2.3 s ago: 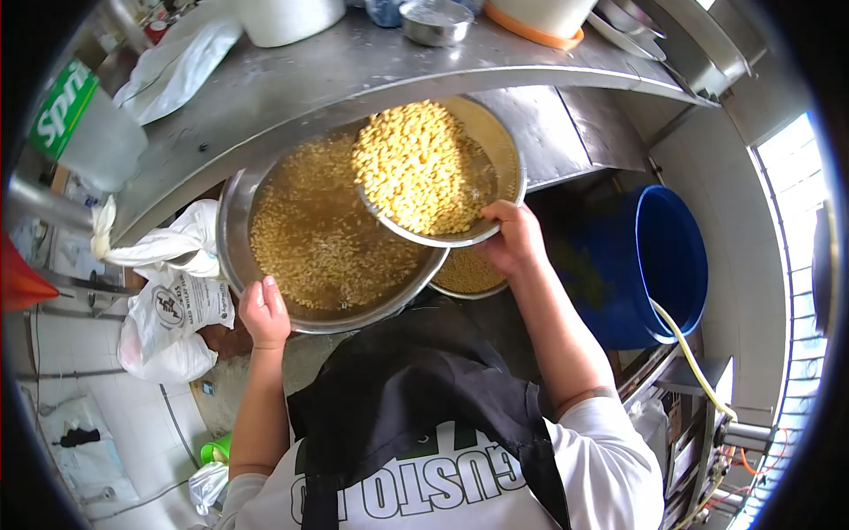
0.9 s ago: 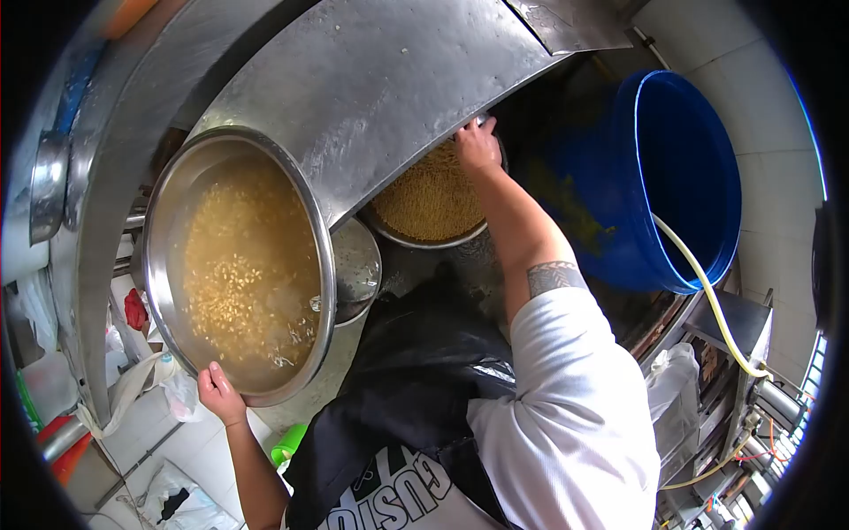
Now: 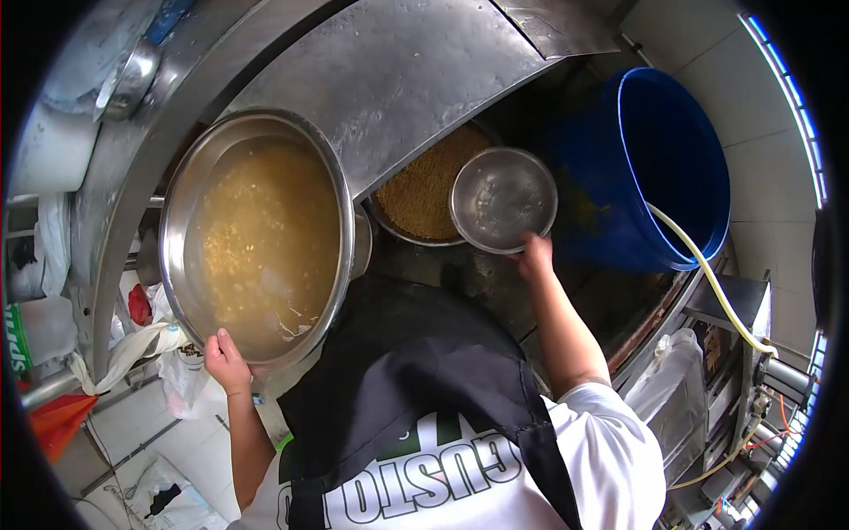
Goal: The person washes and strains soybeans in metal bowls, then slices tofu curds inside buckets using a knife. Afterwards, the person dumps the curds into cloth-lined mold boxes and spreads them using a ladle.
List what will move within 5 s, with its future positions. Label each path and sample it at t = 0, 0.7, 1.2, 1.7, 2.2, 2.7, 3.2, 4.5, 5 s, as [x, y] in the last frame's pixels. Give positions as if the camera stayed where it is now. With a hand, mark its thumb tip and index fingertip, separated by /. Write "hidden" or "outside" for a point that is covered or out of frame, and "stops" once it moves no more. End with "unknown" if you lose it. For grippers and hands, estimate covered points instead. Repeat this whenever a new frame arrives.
small perforated steel strainer bowl: [504, 200] [337, 159] [226, 214] stops
large steel washing basin: [257, 241] [231, 275] [222, 282] [246, 278] [248, 277] [251, 275] [249, 262] [270, 251] [266, 239]
steel pot with handles: [361, 241] [361, 241] [361, 241] [361, 241] [361, 241] [361, 241] [361, 241] [357, 252] [370, 269]
left hand: [220, 326]/[225, 343] [224, 337]/[224, 353] [233, 344]/[230, 359] [233, 339]/[236, 344] [231, 335]/[234, 338] [231, 335]/[233, 339] [218, 329]/[220, 335] stops
right hand: [521, 231]/[531, 213] [347, 197]/[355, 160] [308, 289]/[311, 269] [517, 385]/[521, 382] [536, 394]/[540, 392] [530, 393]/[533, 392] [511, 364]/[516, 364] [365, 279]/[367, 274] [358, 320]/[363, 318]

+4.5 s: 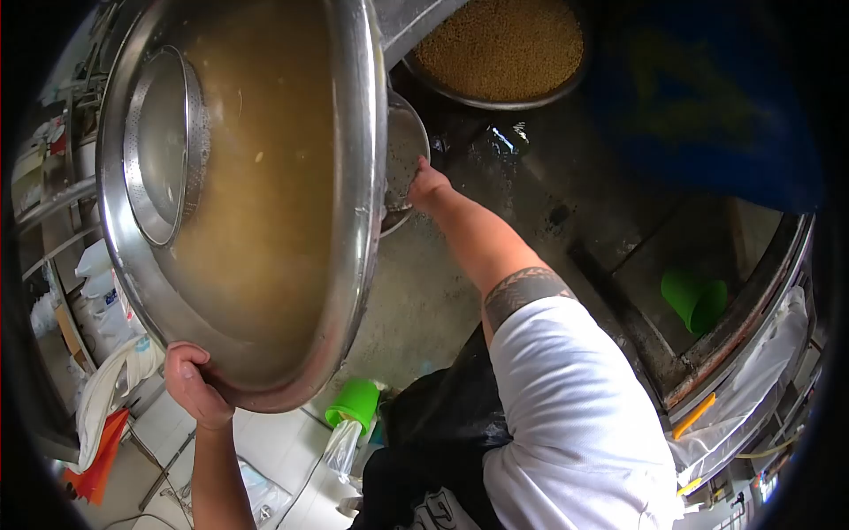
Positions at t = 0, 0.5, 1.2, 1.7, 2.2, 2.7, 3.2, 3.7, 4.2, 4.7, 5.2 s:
large steel washing basin: [245, 185] [223, 167] [167, 199] [199, 161] [210, 164] [213, 165] [214, 161] [204, 162] [184, 183] [125, 274] [116, 322]
steel pot with handles: [401, 162] [427, 187] [483, 237] [484, 166] [482, 100] [482, 92] [471, 141] [460, 170] [433, 195] hidden hidden
left hand: [184, 358]/[201, 355] [184, 357]/[200, 358] [183, 368]/[191, 369] [180, 359]/[193, 361] [193, 346]/[202, 349] [192, 347]/[201, 348] [188, 349]/[200, 351] [177, 360]/[192, 359] [174, 363]/[189, 361] [165, 380]/[176, 377] [164, 381]/[179, 390]
right hand: [418, 198]/[419, 190] [416, 262]/[423, 257] [437, 169]/[467, 174] [434, 82]/[462, 95] [459, 3]/outside outside [452, 45]/[478, 64] [386, 154]/[405, 160] [335, 235]/[336, 226] [572, 226]/[577, 208] [229, 264]/[206, 153]

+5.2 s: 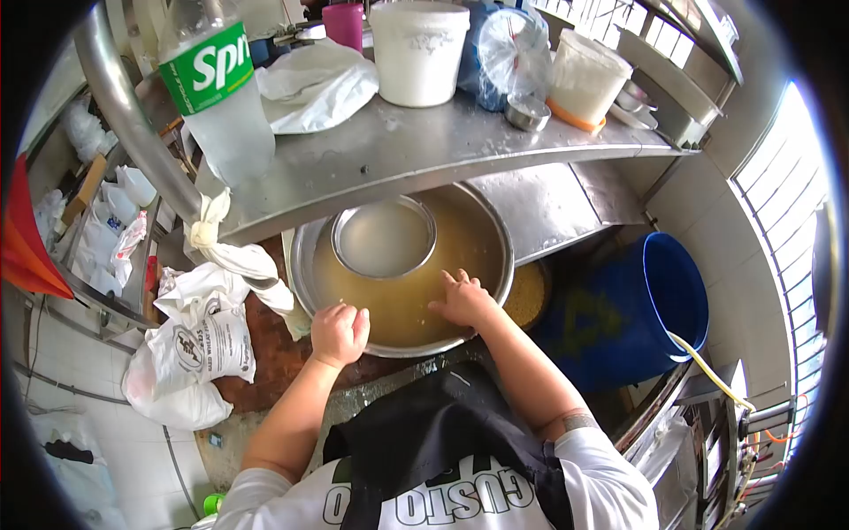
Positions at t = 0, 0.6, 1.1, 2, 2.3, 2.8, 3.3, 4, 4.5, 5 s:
large steel washing basin: [401, 269] [401, 267] [407, 270] [388, 266] [350, 274] [304, 256] [306, 259] [304, 242] [311, 253] [327, 263]
wide steel colander of soybeans: [524, 294] [524, 294] [524, 294] [524, 294] [524, 294] [502, 290] [490, 307] [504, 308] stops
left hand: [364, 309]/[352, 322] [374, 309]/[357, 319] [378, 298]/[357, 317] [360, 307]/[351, 306] [338, 307]/[330, 314] [306, 326]/[293, 329] [312, 324]/[298, 326] [315, 306]/[300, 308] [320, 302]/[304, 304] [324, 303]/[311, 300]
right hand: [436, 298]/[449, 265] [419, 334]/[414, 302] [440, 310]/[452, 310] [511, 344]/[514, 345] [504, 325]/[503, 332] [486, 322]/[485, 328] [496, 353]/[499, 360] [494, 273]/[506, 263] [469, 310]/[470, 296] [480, 297]/[485, 285]

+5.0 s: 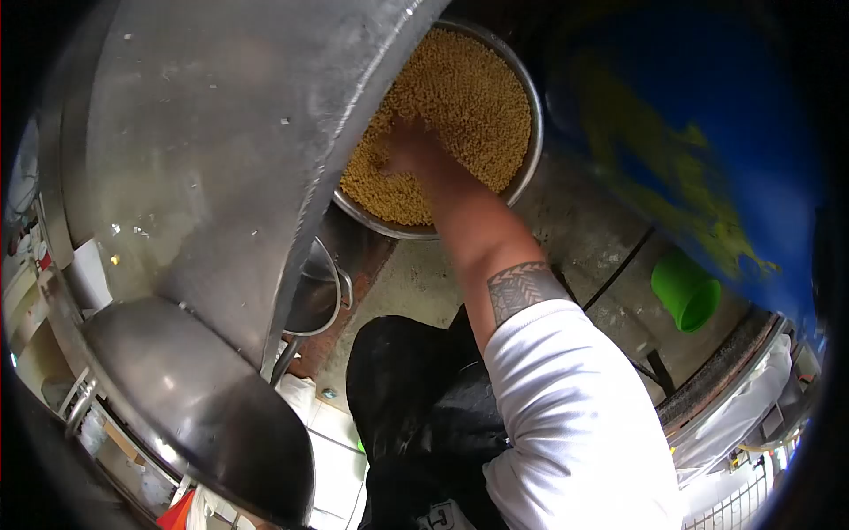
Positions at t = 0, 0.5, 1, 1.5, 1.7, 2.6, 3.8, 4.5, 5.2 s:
small perforated steel strainer bowl: [169, 401] [169, 401] [169, 401] [178, 406] [178, 408] [20, 272] [78, 180] stops
large steel washing basin: [192, 404] [208, 382] [216, 452] [219, 480] [217, 479] [215, 478] [242, 463] [447, 490] [516, 389]
left hand: [228, 471]/[223, 456] [232, 467]/[214, 465] [242, 486]/[230, 472] [237, 491]/[236, 481] [238, 491]/[238, 482] [237, 493]/[237, 483] [168, 414]/[168, 407] [296, 462]/[294, 439] [362, 354]/[362, 340]
right hand: [381, 167]/[380, 126] [479, 193]/[477, 201] [186, 453]/[172, 426] [157, 421]/[167, 404] [171, 426]/[171, 412] unknown

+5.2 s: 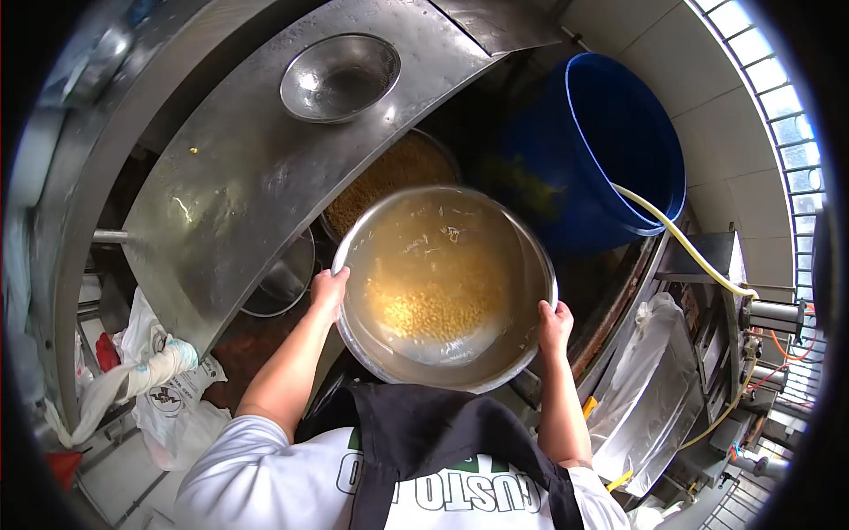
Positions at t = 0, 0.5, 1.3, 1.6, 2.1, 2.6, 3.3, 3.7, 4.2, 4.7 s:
large steel washing basin: [444, 289] [433, 273] [435, 264] [428, 251] [419, 229] [413, 220] [411, 234] [417, 252] [423, 263] [431, 288]
left hand: [348, 264]/[343, 268] [341, 253]/[336, 260] [343, 252]/[345, 263] [340, 249]/[347, 259] [335, 248]/[343, 251] [347, 261]/[355, 255] [334, 255]/[345, 250] [337, 260]/[346, 259] [334, 259]/[337, 260] [335, 277]/[338, 278]
right hand: [543, 299]/[541, 302] [528, 273]/[527, 276] [532, 238]/[533, 244] [526, 215]/[527, 219] [505, 156]/[508, 159] [455, 129]/[456, 132] [478, 163]/[483, 160] [487, 189]/[487, 186] [506, 212]/[508, 209] [529, 256]/[530, 253]

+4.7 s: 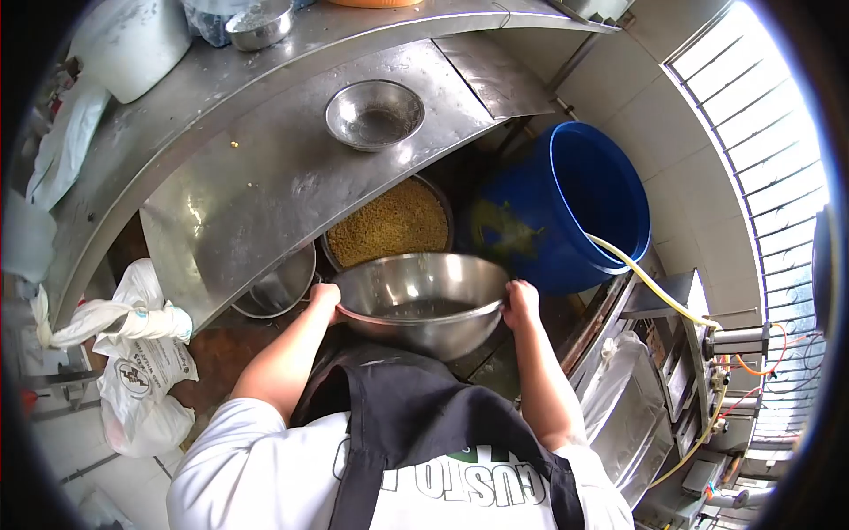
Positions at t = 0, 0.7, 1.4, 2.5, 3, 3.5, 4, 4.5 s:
large steel washing basin: [421, 303] [434, 301] [360, 250] [342, 245] [314, 238] [261, 233] [231, 229] [231, 229]
left hand: [335, 286]/[336, 288] [321, 323]/[320, 326] [227, 234]/[228, 233] [235, 241]/[236, 230] [216, 296]/[217, 290] [177, 269]/[177, 261] [258, 267]/[261, 257] [402, 194]/[408, 187]
right hand: [507, 281]/[509, 278] [546, 334]/[544, 325] [484, 276]/[482, 267] [460, 269]/[460, 258] [425, 271]/[424, 259] [335, 290]/[336, 276] [444, 353]/[446, 348] [481, 375]/[483, 368]

